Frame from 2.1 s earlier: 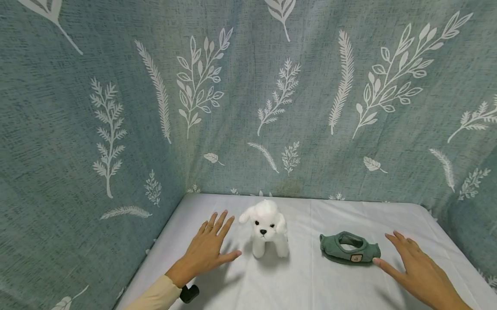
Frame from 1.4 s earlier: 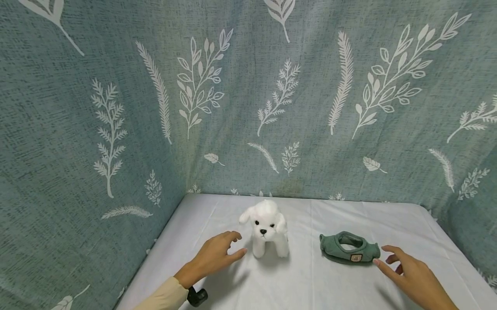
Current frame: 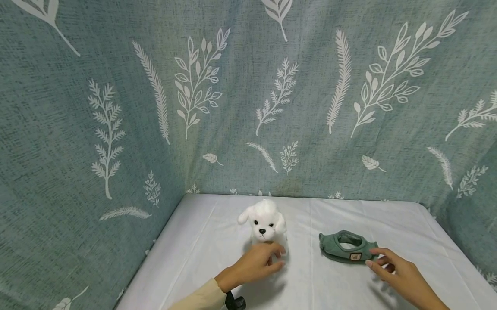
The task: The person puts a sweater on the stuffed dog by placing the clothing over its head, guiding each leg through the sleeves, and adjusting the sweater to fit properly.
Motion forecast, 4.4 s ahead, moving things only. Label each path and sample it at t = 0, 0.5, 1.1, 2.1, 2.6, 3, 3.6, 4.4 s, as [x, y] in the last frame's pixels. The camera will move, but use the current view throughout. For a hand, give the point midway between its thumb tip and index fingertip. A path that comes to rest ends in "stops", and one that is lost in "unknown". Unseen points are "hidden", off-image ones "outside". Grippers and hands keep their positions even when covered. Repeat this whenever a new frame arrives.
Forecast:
left hand: [278, 257] [294, 256] [313, 248] [332, 243] [337, 246] stops
right hand: [359, 255] [359, 254] [355, 249] [353, 245] [351, 244] [350, 248] stops

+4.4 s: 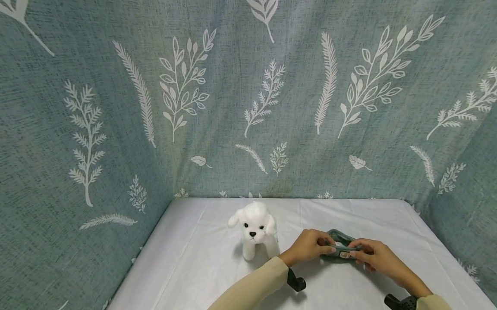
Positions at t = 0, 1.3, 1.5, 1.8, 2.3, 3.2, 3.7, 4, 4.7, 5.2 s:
green dog sweater: [340, 247] [338, 244] [337, 242] [335, 240] [334, 235] [328, 226] [325, 223] [320, 219] [310, 214] [299, 209]
left hand: [329, 246] [326, 239] [325, 237] [324, 235] [322, 230] [318, 222] [313, 217] [309, 215] [299, 208] [287, 205]
right hand: [341, 248] [339, 242] [338, 240] [337, 238] [335, 232] [333, 223] [329, 219] [324, 218] [315, 211] [303, 208]

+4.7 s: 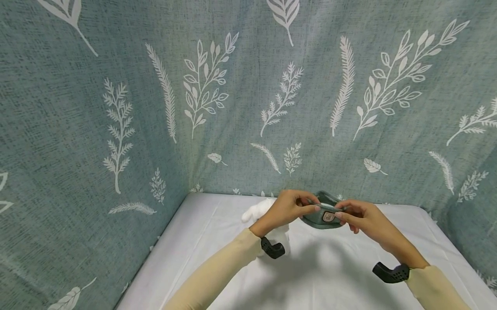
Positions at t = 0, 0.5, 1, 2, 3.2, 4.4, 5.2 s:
white stuffed dog: [263, 215] [263, 215] [263, 215] [263, 215] [263, 215] [263, 215] [269, 225]
green dog sweater: [323, 213] [312, 208] [299, 203] [281, 199] [267, 213] [268, 225] [270, 228]
left hand: [313, 207] [301, 203] [287, 199] [270, 192] [253, 205] [257, 212] [252, 215]
right hand: [328, 211] [316, 206] [303, 202] [284, 197] [270, 208] [266, 208] [272, 210]

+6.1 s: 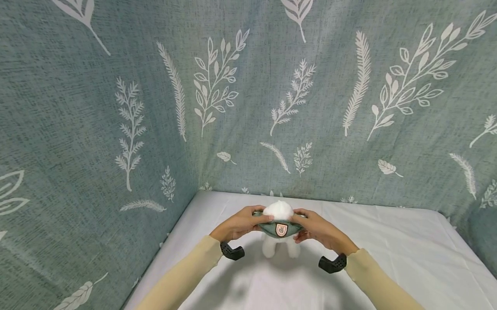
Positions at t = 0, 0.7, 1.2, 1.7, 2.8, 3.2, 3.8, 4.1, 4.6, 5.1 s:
green dog sweater: [280, 228] [281, 233] [282, 230] [283, 230] [283, 232] [283, 234] stops

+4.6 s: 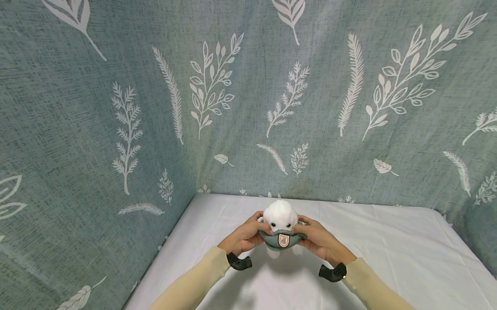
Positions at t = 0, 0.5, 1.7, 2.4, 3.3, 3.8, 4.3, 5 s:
white stuffed dog: [281, 227] [281, 227] [283, 229] [283, 229] [284, 230] [287, 229] [289, 234] [289, 243]
green dog sweater: [282, 239] [282, 237] [284, 241] [283, 242] [284, 242] [287, 236] [289, 231] [289, 229]
left hand: [264, 224] [266, 221] [268, 224] [268, 224] [270, 224] [274, 221] [276, 222] [278, 226]

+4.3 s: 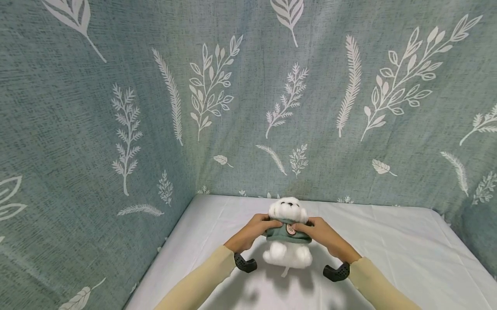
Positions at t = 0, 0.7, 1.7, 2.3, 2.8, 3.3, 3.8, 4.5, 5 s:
white stuffed dog: [288, 234] [288, 243] [289, 247] [291, 247] [290, 250] [289, 248] [286, 249] [282, 250] [281, 250]
green dog sweater: [288, 232] [288, 230] [289, 229] [290, 231] [304, 232] [299, 229] [298, 228] [296, 233] [294, 233]
left hand: [276, 223] [277, 226] [276, 230] [270, 221] [296, 242] [295, 245] [289, 242] [285, 236] [285, 231]
right hand: [286, 225] [287, 230] [290, 232] [307, 237] [300, 241] [300, 237] [299, 234] [298, 232] [298, 226]

